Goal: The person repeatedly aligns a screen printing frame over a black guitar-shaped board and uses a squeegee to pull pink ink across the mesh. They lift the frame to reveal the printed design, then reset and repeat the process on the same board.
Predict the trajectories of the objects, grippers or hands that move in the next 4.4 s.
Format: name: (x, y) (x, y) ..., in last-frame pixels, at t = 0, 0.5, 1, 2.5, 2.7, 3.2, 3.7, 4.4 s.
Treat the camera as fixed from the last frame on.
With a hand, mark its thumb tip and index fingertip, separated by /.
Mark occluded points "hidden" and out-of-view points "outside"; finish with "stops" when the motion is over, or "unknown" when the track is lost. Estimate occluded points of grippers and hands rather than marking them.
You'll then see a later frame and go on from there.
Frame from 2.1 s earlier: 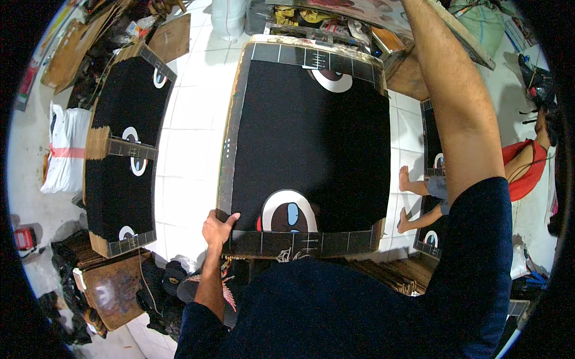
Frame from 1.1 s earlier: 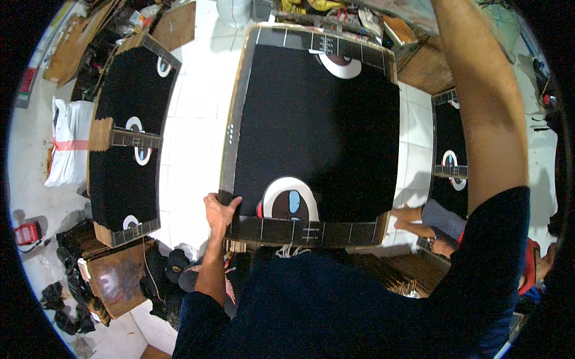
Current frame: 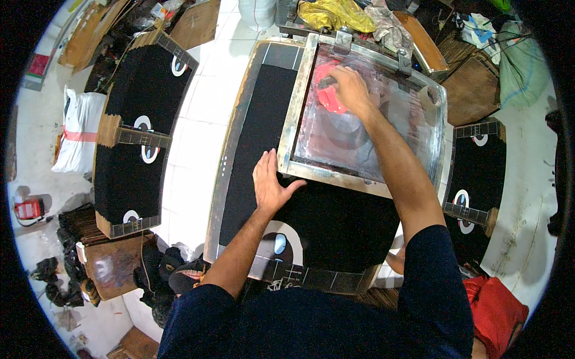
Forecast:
screen printing frame with pink ink: (367, 117) (366, 116) (366, 116) (367, 118) (370, 121) (411, 67) (417, 26) (417, 19)
small squeegee: (329, 82) (333, 66) (332, 65) (348, 110) (352, 126) (425, 12) outside outside
board with black eye-print fabric: hidden hidden hidden hidden hidden hidden (243, 172) (216, 171)
left hand: (300, 180)/(272, 151) (300, 182)/(273, 152) (301, 183)/(275, 152) (302, 178)/(279, 148) (304, 177)/(284, 147) (255, 118)/(221, 85) (227, 237)/(228, 234) (200, 225)/(199, 223)
right hand: (335, 85)/(327, 75) (336, 71)/(328, 62) (338, 69)/(333, 59) (355, 119)/(348, 103) (357, 141)/(353, 122) (430, 24)/(440, 8) outside outside

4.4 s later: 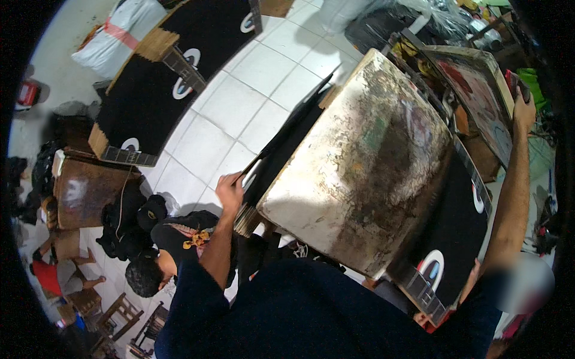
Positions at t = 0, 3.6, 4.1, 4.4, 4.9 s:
screen printing frame with pink ink: (473, 94) hidden hidden hidden (482, 116)
board with black eye-print fabric: (286, 130) (362, 175) (363, 177) (361, 175) (367, 168)
left hand: (242, 176)/(240, 174) (280, 174)/(260, 167) (283, 172)/(259, 160) stops

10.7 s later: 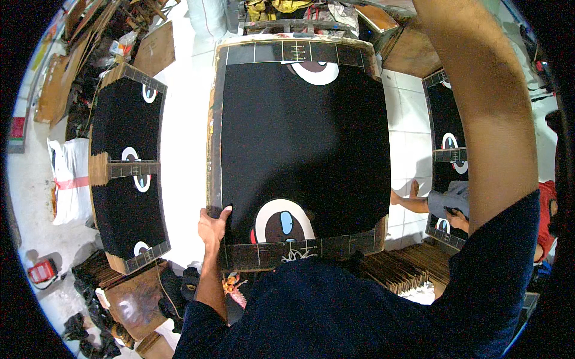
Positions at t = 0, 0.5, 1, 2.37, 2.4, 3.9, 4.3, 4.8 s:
screen printing frame with pink ink: hidden hidden hidden (331, 88) (331, 88) (331, 88) (330, 88) (330, 32)
small squeegee: hidden hidden hidden (300, 68) (303, 72) (296, 49) (316, 84) (354, 2)
board with black eye-print fabric: (301, 151) (301, 150) (303, 145) (282, 151) stops
left hand: (230, 207)/(210, 214) (229, 206)/(209, 213) (232, 205)/(210, 210) (293, 160)/(259, 136) (293, 160)/(259, 137) (292, 153)/(260, 132) (295, 152)/(255, 132) (275, 99)/(223, 73)

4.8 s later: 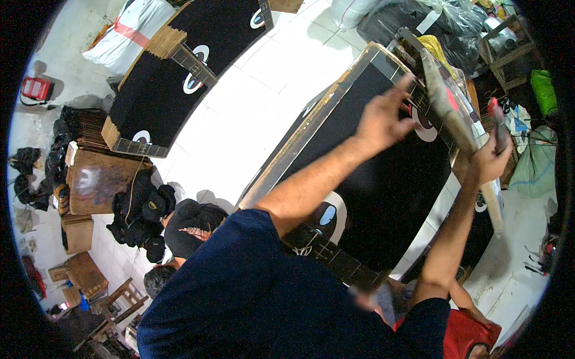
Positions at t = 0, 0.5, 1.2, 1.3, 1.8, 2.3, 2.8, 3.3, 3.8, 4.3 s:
screen printing frame with pink ink: (454, 112) (490, 107) (495, 103) (494, 105) (494, 109) (487, 91) (480, 91) (484, 90) (492, 102) (494, 119)
small squeegee: (498, 124) (534, 97) (539, 98) (539, 98) (539, 96) (525, 74) (524, 73) (523, 71) hidden hidden
board with black eye-print fabric: hidden (285, 146) (285, 152) (282, 152) (278, 144) (289, 119) (367, 212) (326, 157) (345, 144) (361, 175)
left hand: (408, 129)/(395, 78) (260, 187)/(260, 184) (244, 204)/(242, 200) (241, 201)/(240, 200) (224, 205)/(224, 201) (267, 96)/(262, 98) (399, 285)/(407, 278) (248, 197)/(231, 200) (222, 170)/(226, 185) (256, 165)/(252, 174)
right hand: (491, 127)/(498, 122) (534, 96)/(543, 103) (537, 97)/(549, 108) (537, 96)/(550, 108) (535, 94)/(549, 106) (525, 76)/(533, 76) (517, 75)/(523, 75) (524, 75)/(531, 71) (533, 82)/(537, 77) (529, 83)/(534, 82)

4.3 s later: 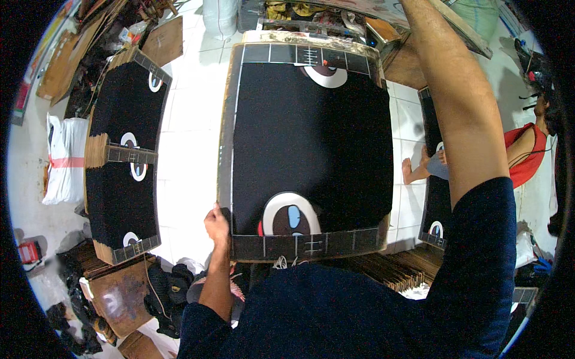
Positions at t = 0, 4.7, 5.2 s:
board with black eye-print fabric: (308, 149) (308, 136) (308, 136)
left hand: (216, 202)/(220, 212) (338, 70)/(324, 51) (364, 85)/(360, 68)

